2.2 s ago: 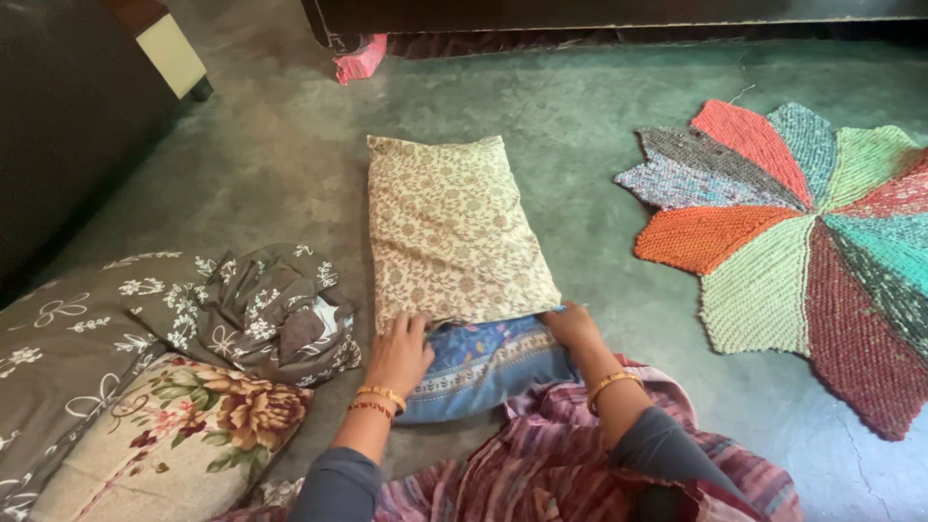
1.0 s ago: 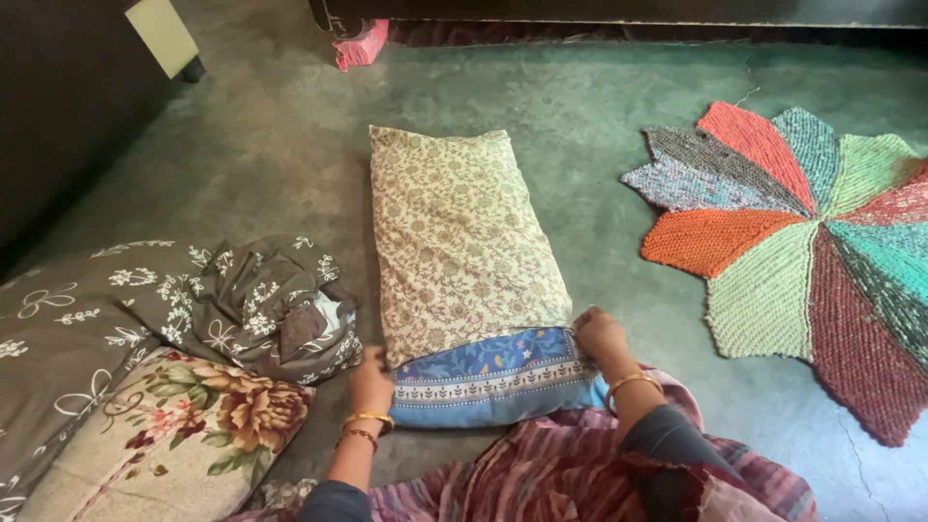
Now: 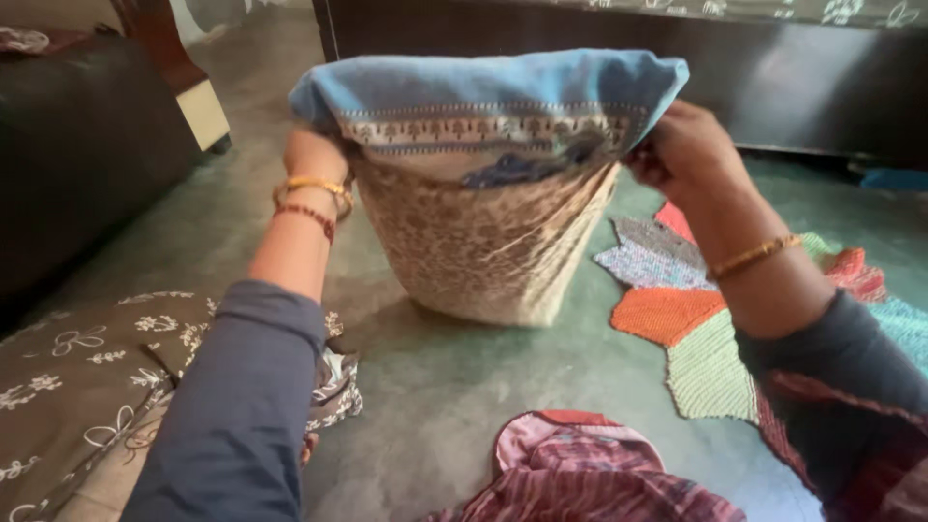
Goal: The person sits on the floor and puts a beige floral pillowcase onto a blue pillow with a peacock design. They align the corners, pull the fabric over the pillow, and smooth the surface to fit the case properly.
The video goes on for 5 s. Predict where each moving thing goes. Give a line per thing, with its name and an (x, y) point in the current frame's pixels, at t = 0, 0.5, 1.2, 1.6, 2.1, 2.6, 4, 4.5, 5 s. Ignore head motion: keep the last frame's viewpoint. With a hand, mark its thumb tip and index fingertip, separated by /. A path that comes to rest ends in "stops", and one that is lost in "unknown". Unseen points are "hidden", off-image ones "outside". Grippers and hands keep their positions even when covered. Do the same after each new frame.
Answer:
beige floral pillowcase: (486, 244) (548, 301) (507, 172) (499, 229) (515, 213) (514, 282) (505, 302) (503, 294) (496, 296)
blue patterned pillow: (490, 113) (566, 66) outside (530, 21) (515, 12) (533, 243) (551, 412) (539, 402) (542, 405)
left hand: (342, 122)/(350, 128) (388, 104)/(388, 110) (334, 11)/outside (340, 28)/(361, 7) (360, 18)/outside (403, 257)/(399, 226) (429, 414)/(429, 409) stops
right hand: (647, 108)/(639, 115) (709, 61)/(706, 61) (716, 27)/(715, 15) (716, 21)/(719, 15) outside (646, 248)/(644, 256) (458, 394)/(440, 354) (446, 390)/(435, 359) (452, 386)/(452, 367)

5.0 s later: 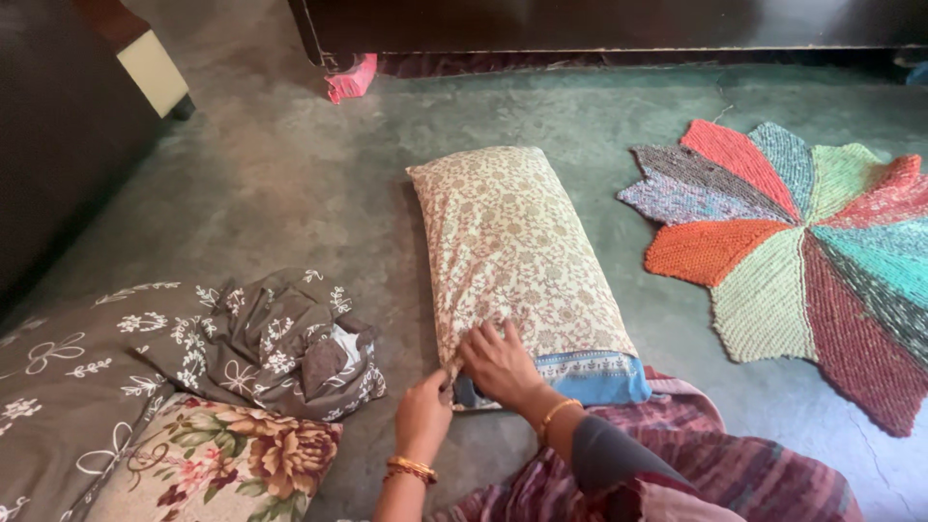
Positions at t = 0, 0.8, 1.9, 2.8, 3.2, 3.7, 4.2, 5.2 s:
beige floral pillowcase: (515, 258) (559, 292) (596, 233) (626, 272) (621, 255) stops
blue patterned pillow: (577, 378) (606, 401) (557, 348) (596, 386) (583, 380) stops
brown pillowcase with white flowers: (290, 345) (290, 345) (290, 345) (290, 345) (290, 345) (290, 339) (338, 331) (457, 331)
left hand: (447, 392)/(446, 384) (554, 408)/(566, 392) (589, 348)/(587, 340) (544, 422)/(533, 380) (445, 417)/(440, 385) (376, 392)/(354, 368) (454, 366)/(431, 324) (473, 379)/(444, 337)
right hand: (473, 363)/(471, 342) (629, 340)/(628, 341) (625, 345)/(625, 341) (593, 367)/(579, 364) (591, 320)/(578, 302) (565, 322)/(541, 303) (524, 353)/(515, 323) (596, 265)/(582, 267)

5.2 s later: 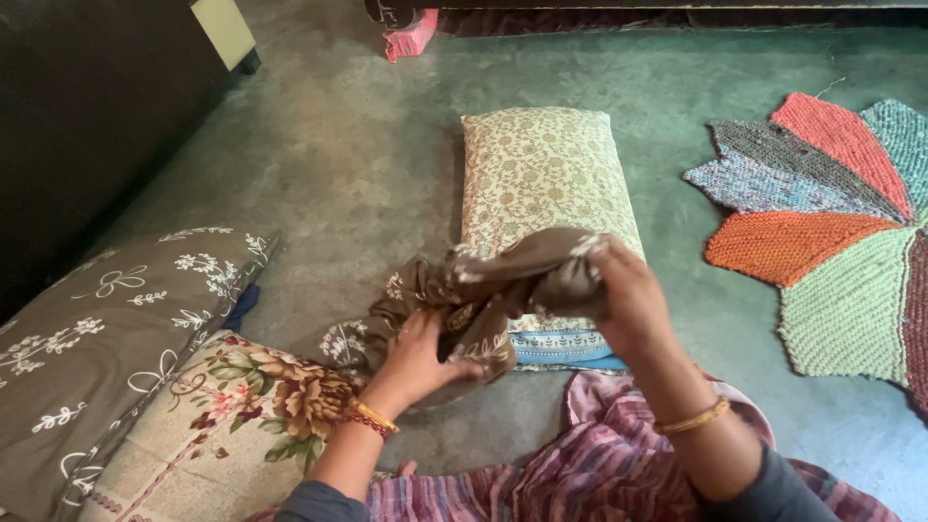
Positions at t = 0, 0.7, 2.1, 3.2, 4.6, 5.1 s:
brown pillowcase with white flowers: (464, 304) (519, 355) (526, 359) (501, 364) (501, 337) (500, 352)
left hand: (465, 353)/(441, 309) (380, 303)/(378, 287) (425, 348)/(413, 344) (362, 302)/(354, 304) (270, 312)/(272, 309) (334, 314)/(319, 304)
right hand: (597, 247)/(581, 247) (665, 237)/(657, 190) (635, 258)/(639, 264) (572, 300)/(567, 288) (766, 242)/(767, 240) (618, 281)/(619, 265)

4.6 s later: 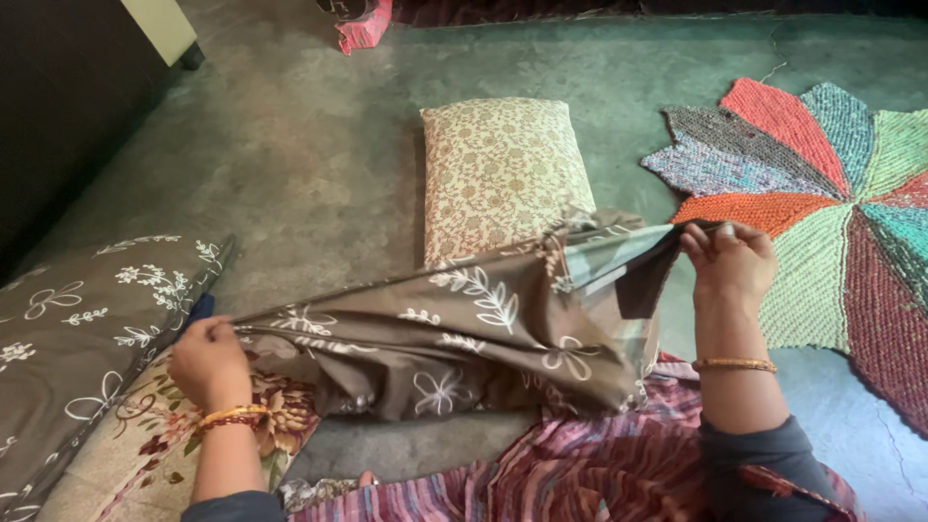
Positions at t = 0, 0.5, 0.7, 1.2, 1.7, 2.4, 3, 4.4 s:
brown pillowcase with white flowers: (471, 334) (471, 349) (469, 349) (465, 339) (464, 318) (486, 341) (487, 322) (489, 314)
left hand: (223, 325)/(225, 321) (295, 323)/(278, 312) (304, 323)/(280, 316) (277, 310)/(262, 314) (233, 324)/(237, 325) (349, 341)/(339, 302) (319, 317)/(315, 310) (330, 306)/(329, 300)
right hand: (721, 224)/(722, 223) (583, 271)/(582, 255) (564, 297)/(562, 285) (576, 266)/(583, 263) (673, 222)/(680, 229) (544, 298)/(538, 281) (634, 235)/(636, 230) (666, 226)/(669, 225)

